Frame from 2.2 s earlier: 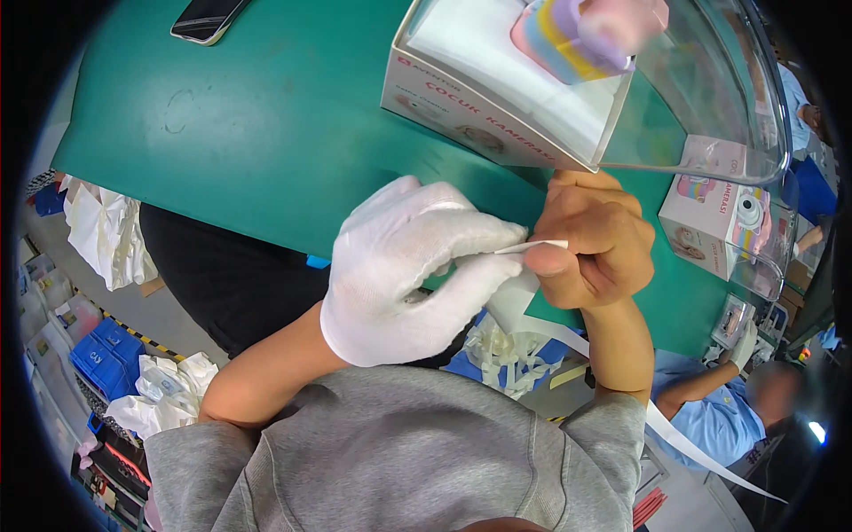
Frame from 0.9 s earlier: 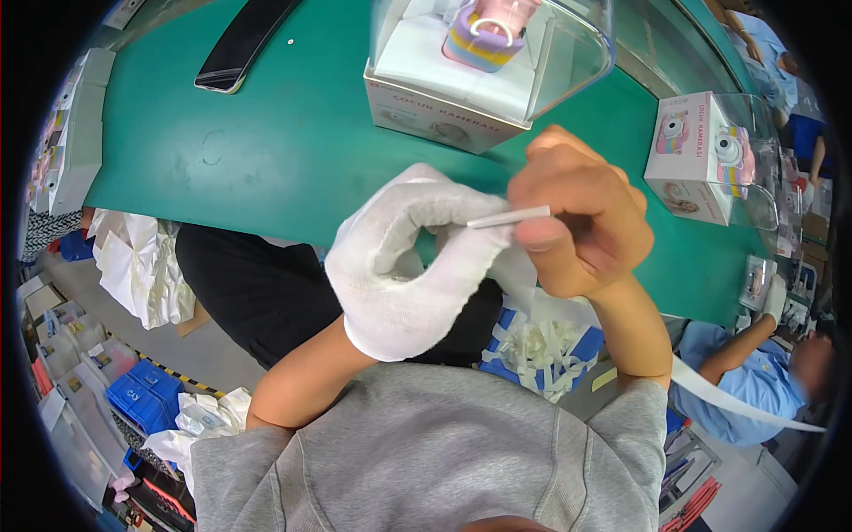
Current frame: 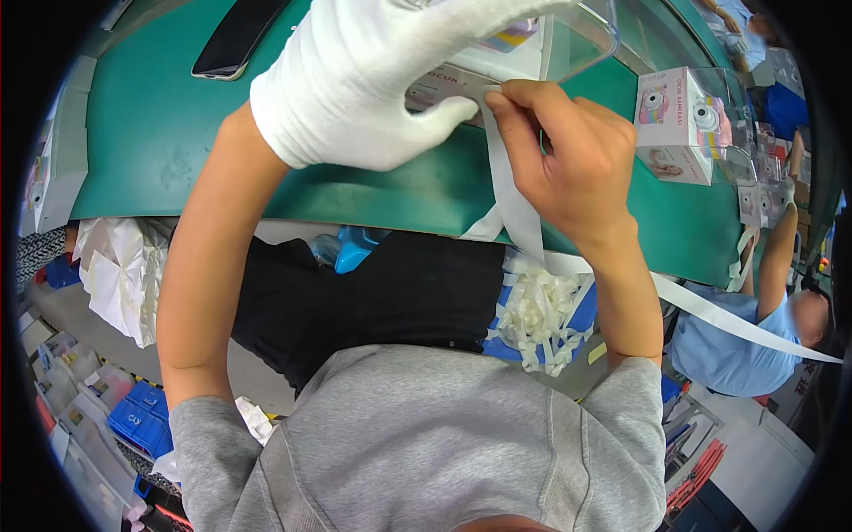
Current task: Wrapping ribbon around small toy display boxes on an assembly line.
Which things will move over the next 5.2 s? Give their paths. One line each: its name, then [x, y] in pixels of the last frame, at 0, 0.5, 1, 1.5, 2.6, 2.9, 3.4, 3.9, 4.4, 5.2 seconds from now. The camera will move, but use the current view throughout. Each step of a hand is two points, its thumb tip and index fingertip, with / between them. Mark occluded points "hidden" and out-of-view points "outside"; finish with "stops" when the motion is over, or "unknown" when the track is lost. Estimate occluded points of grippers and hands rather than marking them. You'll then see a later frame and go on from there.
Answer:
long white backing ribbon strip: [513, 186] [548, 176] [543, 210] [620, 230] [635, 251] [642, 249] [635, 240] [577, 264] [576, 255] [540, 236]
toy camera box with clear lid: [499, 53] [495, 60] [511, 16] [678, 110] [705, 145] stops
toy camera box with clear lid: hidden hidden hidden outside outside outside [605, 54] [567, 74] stops
left hand: [483, 29]/[592, 1] [512, 54]/outside [534, 66]/outside [664, 141]/[658, 62] outside outside [528, 131]/[553, 106] [553, 278]/[558, 262] [555, 266]/[554, 256] [521, 192]/[514, 161]
right hand: [495, 102]/[507, 101] [546, 110]/[565, 120] [532, 160]/[532, 153] [633, 196]/[634, 192] [647, 225]/[650, 231] [653, 227]/[655, 232] [645, 215]/[646, 221] [578, 265]/[582, 257] [589, 260]/[581, 249] [551, 213]/[564, 219]

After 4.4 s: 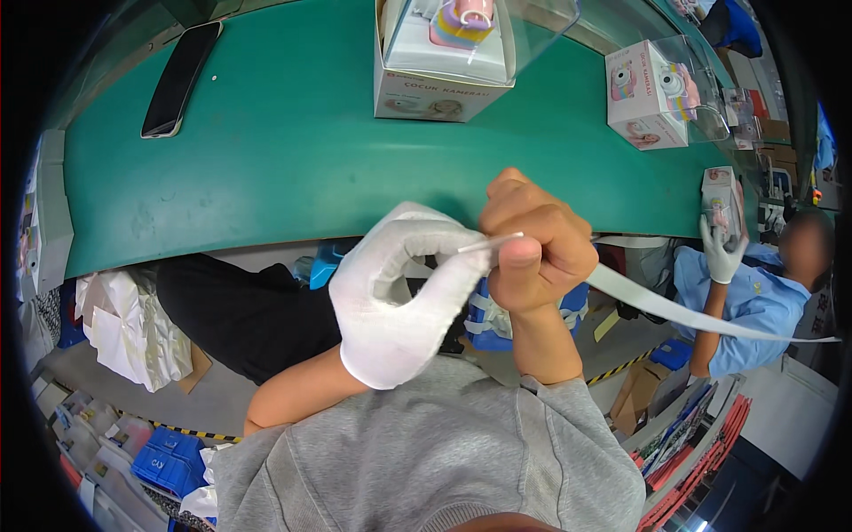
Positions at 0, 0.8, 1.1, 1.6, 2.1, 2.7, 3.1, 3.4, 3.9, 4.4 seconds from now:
long white backing ribbon strip: [490, 243] [452, 231] [449, 229] [455, 231] [503, 191] [499, 155] [516, 148] [528, 158] [520, 162] [505, 181]
toy camera box with clear lid: [446, 56] [446, 56] [446, 56] [446, 56] [446, 56] [444, 72] [452, 71] [452, 78] [457, 84] [449, 67]
left hand: [473, 259]/[467, 248] [405, 192]/[387, 164] [341, 160]/[340, 159] [347, 156]/[353, 165] [430, 106]/outside [469, 57]/outside [482, 60]/outside [426, 66]/[553, 11] [480, 68]/outside [437, 86]/outside
right hand: [493, 247]/[498, 236] [460, 204]/[476, 207] [456, 204]/[471, 206] [457, 208]/[473, 212] [497, 147]/[504, 139] [469, 97]/[478, 91] [505, 96]/[527, 100] [523, 100]/[533, 108] [526, 92]/[528, 99] [504, 124]/[498, 129]

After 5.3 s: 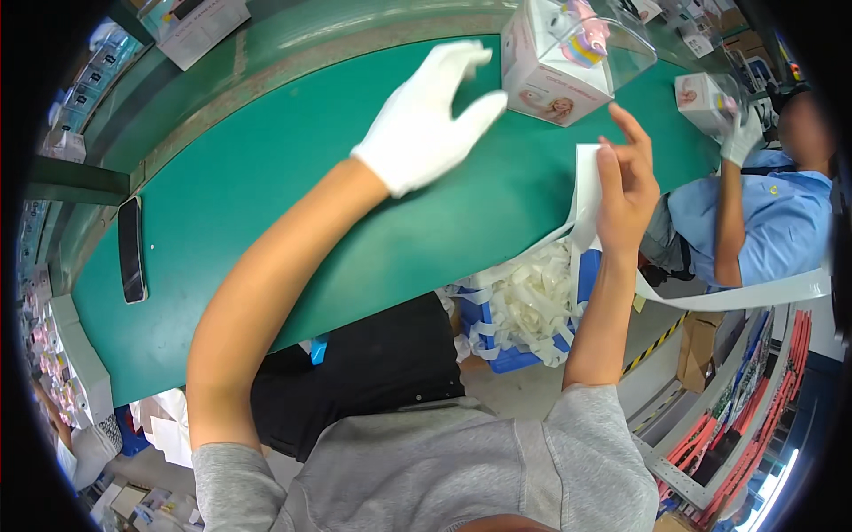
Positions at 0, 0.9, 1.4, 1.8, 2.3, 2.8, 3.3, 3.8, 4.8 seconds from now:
long white backing ribbon strip: [586, 197] [305, 351] [364, 254] [419, 239] [365, 240] [392, 246] [343, 282] [339, 262] [394, 229]
toy camera box with clear lid: hidden hidden hidden [69, 132] outside [239, 107] [191, 276] [158, 298] [209, 237]
left hand: [494, 108]/[489, 54] [291, 320]/[278, 310] [238, 190]/[230, 167] [194, 35]/[184, 25] [197, 8]/outside [218, 140]/[211, 133] [215, 238]/[140, 70] [269, 170]/[153, 108] [276, 150]/[193, 77]
right hand: [595, 148]/[590, 156] [263, 308]/[306, 295] [357, 198]/[361, 203] [409, 197]/[414, 201] [357, 227]/[368, 225] [378, 201]/[387, 197] [298, 235]/[295, 216] [282, 196]/[284, 184] [350, 171]/[361, 161]

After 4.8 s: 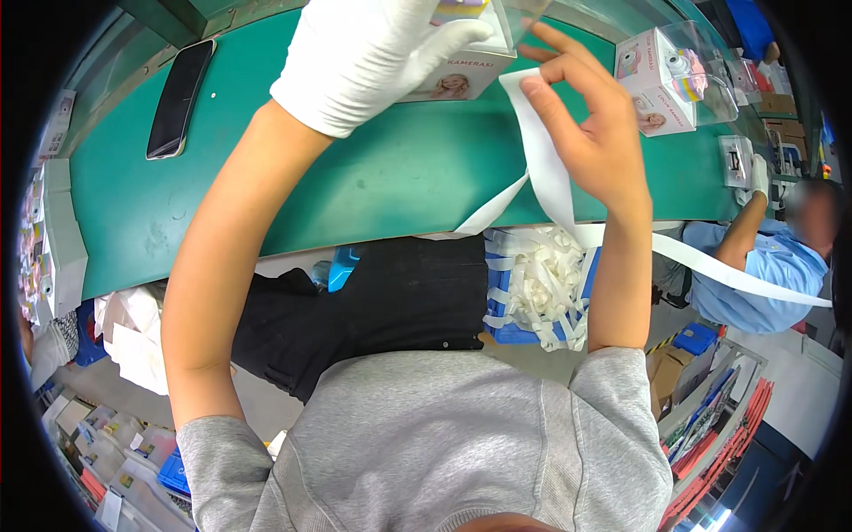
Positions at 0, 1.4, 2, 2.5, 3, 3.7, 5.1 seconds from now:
long white backing ribbon strip: [543, 153] [604, 185] [483, 250] [472, 261] [428, 219] [381, 38] [409, 53]
toy camera box with clear lid: [466, 51] [618, 55] stops
left hand: [467, 37]/outside [583, 89]/[582, 26] [469, 223]/[466, 210] [464, 265]/[453, 256] [397, 154]/[395, 145] outside outside
right hand: [526, 89]/[533, 86] [621, 146]/[615, 151] [484, 205]/[501, 203] [467, 274]/[484, 245] [404, 140]/[426, 153] outside outside

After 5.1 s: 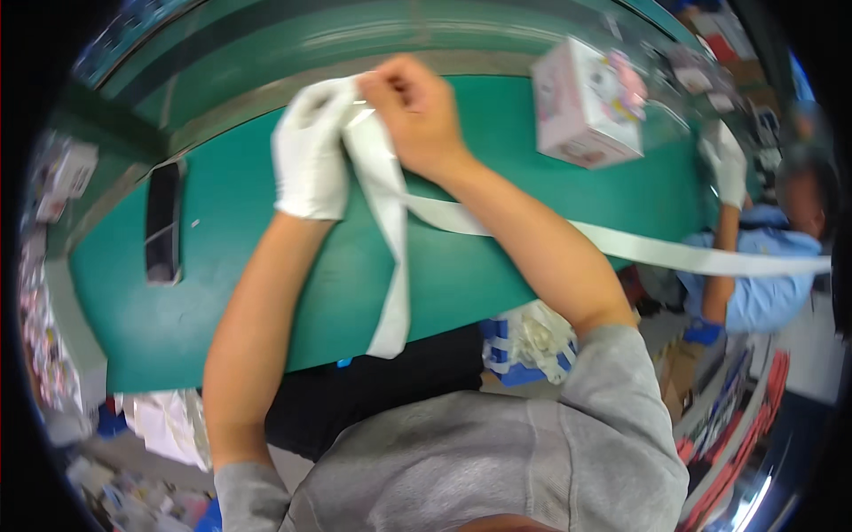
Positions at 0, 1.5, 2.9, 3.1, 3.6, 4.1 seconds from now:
long white backing ribbon strip: [375, 157] [366, 146] [411, 125] [404, 119] [411, 124] hidden
left hand: [349, 89]/[353, 82] [340, 86]/[351, 87] [370, 80]/[372, 91] [369, 81]/[369, 95] [368, 73]/[355, 110] unknown
right hand: [363, 82]/[364, 87] [357, 83]/[365, 88] [400, 63]/[399, 73] [397, 63]/[396, 73] [410, 60]/[412, 76] [412, 62]/[415, 75]

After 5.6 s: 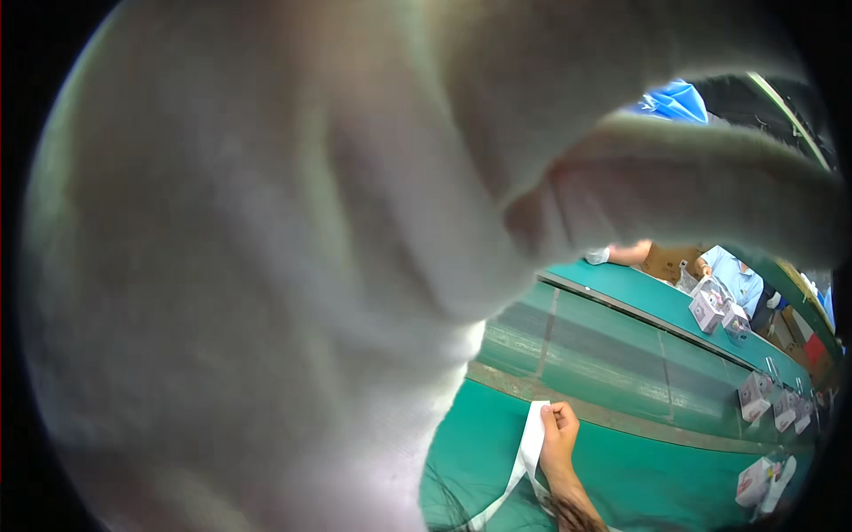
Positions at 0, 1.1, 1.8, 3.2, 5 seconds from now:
long white backing ribbon strip: [531, 446] [513, 438] [503, 438] [472, 450] [499, 446]
toy camera box with clear lid: [379, 275] [379, 275] [457, 284] [472, 354] [459, 361]
left hand: [610, 235]/[608, 185] [474, 312]/[481, 261] [438, 318]/[452, 292] [441, 390]/[481, 340] [375, 368]/[359, 347]
right hand: [542, 406]/[543, 414] [527, 399]/[528, 407] [517, 400]/[517, 407] [466, 407]/[473, 405] [511, 401]/[511, 408]

